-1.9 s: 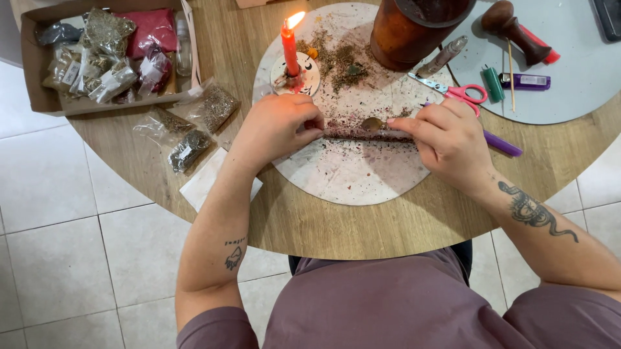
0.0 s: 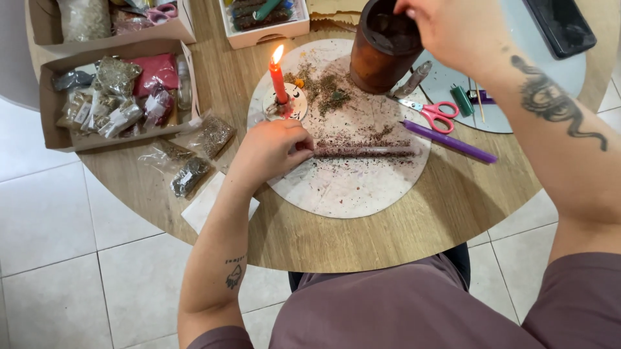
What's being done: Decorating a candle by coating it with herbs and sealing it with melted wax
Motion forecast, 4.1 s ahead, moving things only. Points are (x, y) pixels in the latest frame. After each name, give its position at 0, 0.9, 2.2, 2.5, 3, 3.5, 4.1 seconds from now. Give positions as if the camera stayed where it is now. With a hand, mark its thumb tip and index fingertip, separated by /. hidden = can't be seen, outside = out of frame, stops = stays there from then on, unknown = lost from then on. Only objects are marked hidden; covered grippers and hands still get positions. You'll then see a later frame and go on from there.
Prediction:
small gold spoon with white handle: hidden (412, 55) (365, 137) (373, 139) (388, 142) (386, 142) (435, 95)

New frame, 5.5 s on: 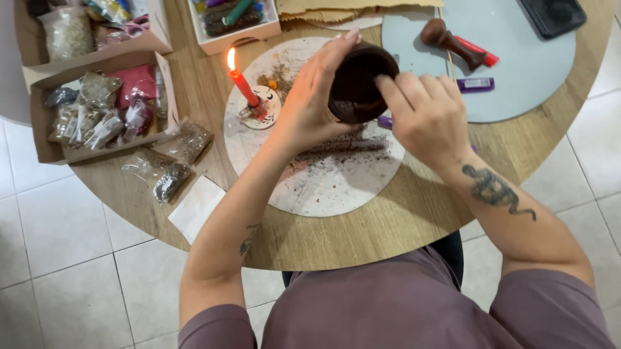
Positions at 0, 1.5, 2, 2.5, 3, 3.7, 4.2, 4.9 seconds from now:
small gold spoon with white handle: hidden (404, 130) (401, 131) (391, 130) (382, 132) (377, 133) (372, 133) (379, 132)
dark wooden mortar: (361, 83) (340, 53) stops
left hand: (368, 117)/(351, 42) (300, 126)/(302, 109) (272, 114)/(274, 113) stops
right hand: (387, 92)/(381, 83) (425, 129)/(417, 124) (417, 130)/(408, 127) (408, 129)/(397, 126) (400, 131)/(388, 129) (396, 132)/(384, 129) (388, 134)/(377, 131) (397, 133)/(385, 129)

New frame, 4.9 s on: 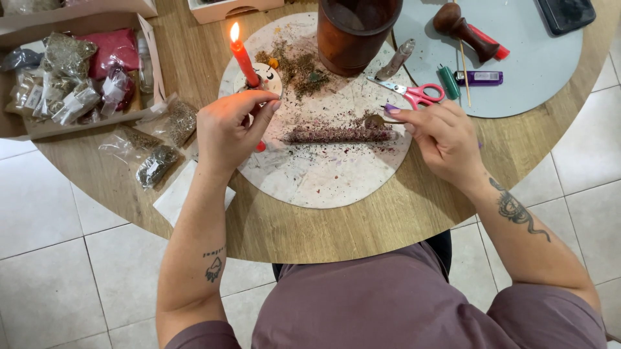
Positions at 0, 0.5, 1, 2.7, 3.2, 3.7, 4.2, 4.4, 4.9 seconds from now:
small gold spoon with white handle: (390, 121) (401, 124) (410, 125) (391, 7) outside stops
purple taper candle: (393, 110) (393, 110) (393, 110) (393, 110) (425, 128) (386, 135) (285, 150) (274, 144) (294, 93)
pink-handled scissors: (409, 92) (409, 92) (409, 92) (409, 92) (409, 92) (409, 92) (408, 94) (422, 86) (360, 83)
left hand: (272, 97)/(278, 97) (274, 97)/(278, 98) (274, 96)/(278, 97) (254, 100)/(255, 96) (259, 103)/(257, 106) (377, 147)/(376, 120) (302, 93)/(312, 79) (296, 93)/(307, 77) (303, 95)/(311, 71)
right hand: (406, 123)/(394, 118) (418, 125)/(406, 123) (429, 126)/(416, 123) (416, 7)/(435, 6) (427, 130)/(438, 123) (384, 150)/(399, 130) (429, 106)/(421, 89) (444, 92)/(440, 71) (360, 100)/(358, 70)

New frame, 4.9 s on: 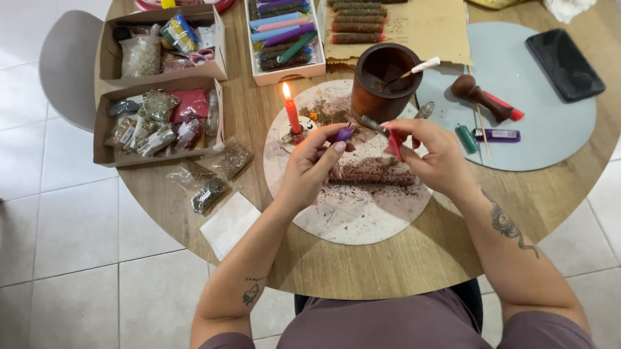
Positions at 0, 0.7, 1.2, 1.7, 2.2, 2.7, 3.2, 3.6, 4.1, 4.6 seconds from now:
purple taper candle: (336, 139) (336, 145) (330, 141) (332, 176) (351, 154) (329, 113) (331, 111) (403, 130) (475, 179) (471, 180)
pink-handled scissors: (387, 135) (380, 146) (413, 130) (437, 143) (431, 145) stops
left hand: (340, 143)/(347, 124) (345, 144)/(352, 123) (338, 142)/(349, 121) (340, 158)/(342, 146) (335, 154)/(329, 136) (235, 139)/(266, 161) (251, 136)/(274, 161) (291, 139)/(287, 161) (317, 143)/(291, 169) (316, 138)/(290, 164)
right hand: (387, 149)/(386, 125) (378, 160)/(374, 134) (417, 146)/(411, 124) (463, 151)/(462, 147) (370, 164)/(363, 152) (352, 117)/(350, 105) (356, 116)/(354, 105) (421, 144)/(419, 128) (499, 181)/(478, 172) (487, 177)/(465, 169)

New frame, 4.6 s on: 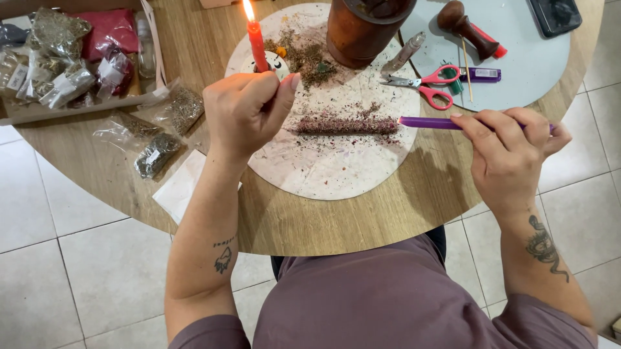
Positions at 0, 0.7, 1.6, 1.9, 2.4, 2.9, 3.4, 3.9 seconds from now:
purple taper candle: (471, 124) (473, 121) (476, 119) (479, 119) (481, 118) (480, 118) (487, 117) (491, 118)
right hand: (479, 120)/(456, 112) (487, 116)/(455, 109) (493, 119)/(457, 110) (503, 123)/(459, 110) (505, 123)/(461, 110) (506, 124)/(460, 110) (502, 113)/(467, 107) (511, 120)/(471, 105)

